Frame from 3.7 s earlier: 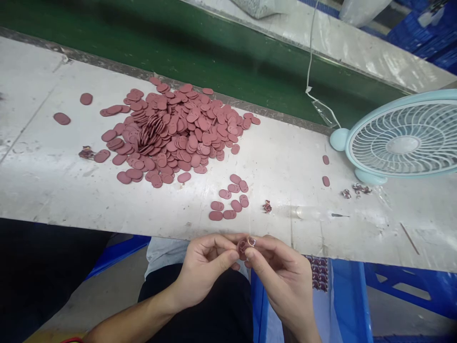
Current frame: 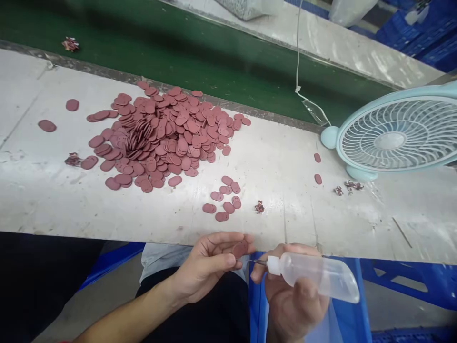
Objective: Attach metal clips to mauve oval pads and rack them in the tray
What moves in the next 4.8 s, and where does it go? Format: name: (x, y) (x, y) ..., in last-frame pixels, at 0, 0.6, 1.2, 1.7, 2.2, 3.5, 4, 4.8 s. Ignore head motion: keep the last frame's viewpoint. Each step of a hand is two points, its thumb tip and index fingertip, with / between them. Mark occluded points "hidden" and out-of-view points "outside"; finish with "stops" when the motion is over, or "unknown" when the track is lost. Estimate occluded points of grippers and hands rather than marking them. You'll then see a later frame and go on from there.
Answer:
clear glue bottle: (314, 275) (291, 262) (262, 255) (256, 254) (277, 244) hidden (296, 282) (296, 212)
mauve oval pad: (240, 249) (228, 246) (223, 236) (228, 240) (207, 240) (225, 248) (226, 249) (223, 245)
left hand: (238, 258)/(241, 236) (230, 246)/(233, 236) (227, 250)/(222, 227) (226, 247)/(232, 226) (211, 241)/(216, 226) (223, 251)/(226, 241) (224, 252)/(227, 242) (220, 246)/(223, 237)
right hand: (304, 272)/(290, 250) (291, 265)/(270, 247) (271, 255)/(246, 249) (256, 254)/(237, 239) (282, 241)/(256, 230) unknown

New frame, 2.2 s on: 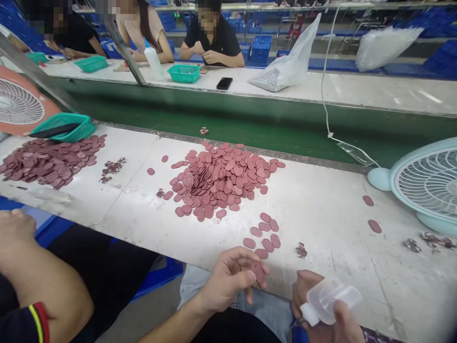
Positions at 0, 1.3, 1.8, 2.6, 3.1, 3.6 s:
clear glue bottle: (328, 300) hidden outside (349, 264) (358, 267) (358, 267)
mauve oval pad: (258, 273) (274, 289) (275, 291) (270, 285) (262, 277) (271, 284)
metal clip: (301, 251) (301, 251) (301, 251) (301, 251) (306, 257) (280, 286)
left hand: (259, 276)/(261, 262) (270, 289)/(271, 280) (270, 291)/(273, 282) (266, 284)/(268, 275) (259, 277)/(261, 269) (267, 288)/(267, 274)

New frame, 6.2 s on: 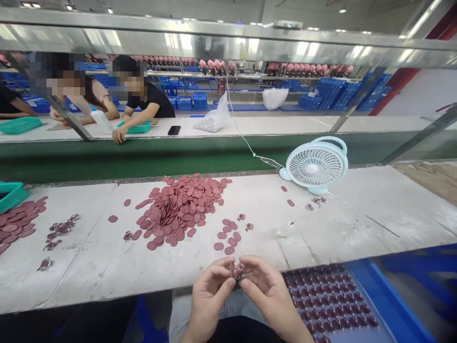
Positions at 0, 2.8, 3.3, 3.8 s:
mauve oval pad: (235, 271) outside outside hidden
metal clip: (239, 272) outside outside hidden
right hand: (243, 277)/(239, 261) outside outside (349, 329)/(345, 331)

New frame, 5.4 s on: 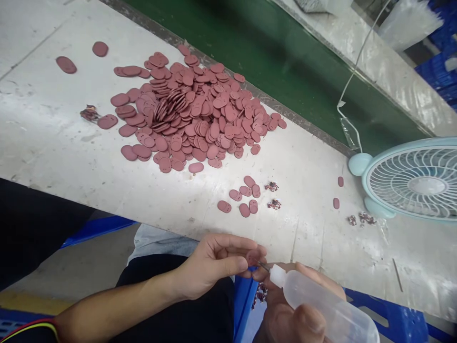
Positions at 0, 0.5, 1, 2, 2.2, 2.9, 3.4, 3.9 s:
clear glue bottle: (325, 307) (333, 314) (326, 314) (320, 231) stops
mauve oval pad: (253, 257) (252, 257) (253, 258) (235, 241) (235, 240) (241, 252) (243, 255) (250, 257)
metal clip: (274, 204) (274, 204) (274, 204) (273, 205) (280, 224) (250, 248) (250, 248) (256, 248)
left hand: (251, 263)/(257, 247) (250, 263)/(256, 246) (250, 261)/(256, 246) (232, 239)/(240, 230) (233, 241)/(241, 229) (238, 262)/(235, 255) (239, 261)/(238, 265) (245, 264)/(245, 266)
right hand: (312, 295)/(304, 268) (326, 314)/(308, 273) (317, 311)/(302, 263) (277, 210)/(270, 200) (274, 230)/(277, 226) (248, 258)/(250, 251) (249, 257)/(252, 257) (254, 258)/(257, 257)

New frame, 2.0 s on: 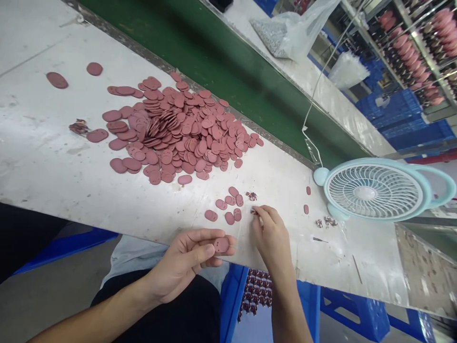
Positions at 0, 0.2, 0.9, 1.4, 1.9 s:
mauve oval pad: (221, 245) (221, 244) (226, 254) (228, 256) (234, 257)
metal clip: (254, 212) (260, 228) (234, 251) (234, 251) (239, 250)
left hand: (218, 243)/(225, 235) (219, 245)/(226, 234) (223, 263)/(221, 256) (225, 262)/(223, 265) (230, 264)/(230, 265)
right hand: (257, 216)/(251, 207) (254, 234)/(257, 230) (232, 259)/(234, 252) (233, 257)/(235, 257) (237, 258)/(240, 256)

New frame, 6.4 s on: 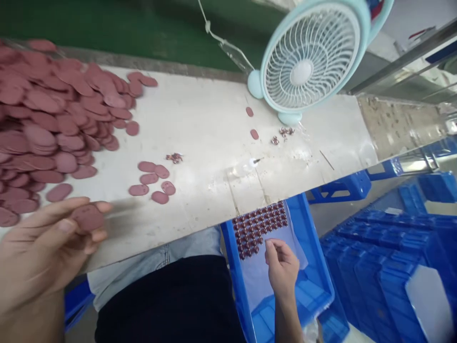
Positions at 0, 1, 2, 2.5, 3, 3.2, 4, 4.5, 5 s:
clear glue bottle: (241, 170) (171, 264) (121, 291) (196, 190) (177, 172) stops
mauve oval pad: (88, 218) (116, 250) (102, 257) (95, 257) (77, 253) (78, 254) (102, 254) (115, 254) (122, 250)
metal clip: (174, 158) (174, 158) (174, 158) (174, 158) (174, 158) (174, 155) (144, 237) (149, 235) (152, 234)
left hand: (76, 213)/(84, 200) (118, 263)/(110, 242) (104, 270)/(99, 247) (99, 269)/(89, 249) (75, 260)/(70, 243) (70, 262)/(71, 246) (94, 264)/(94, 252) (116, 261)/(114, 263) (126, 258)/(123, 261)

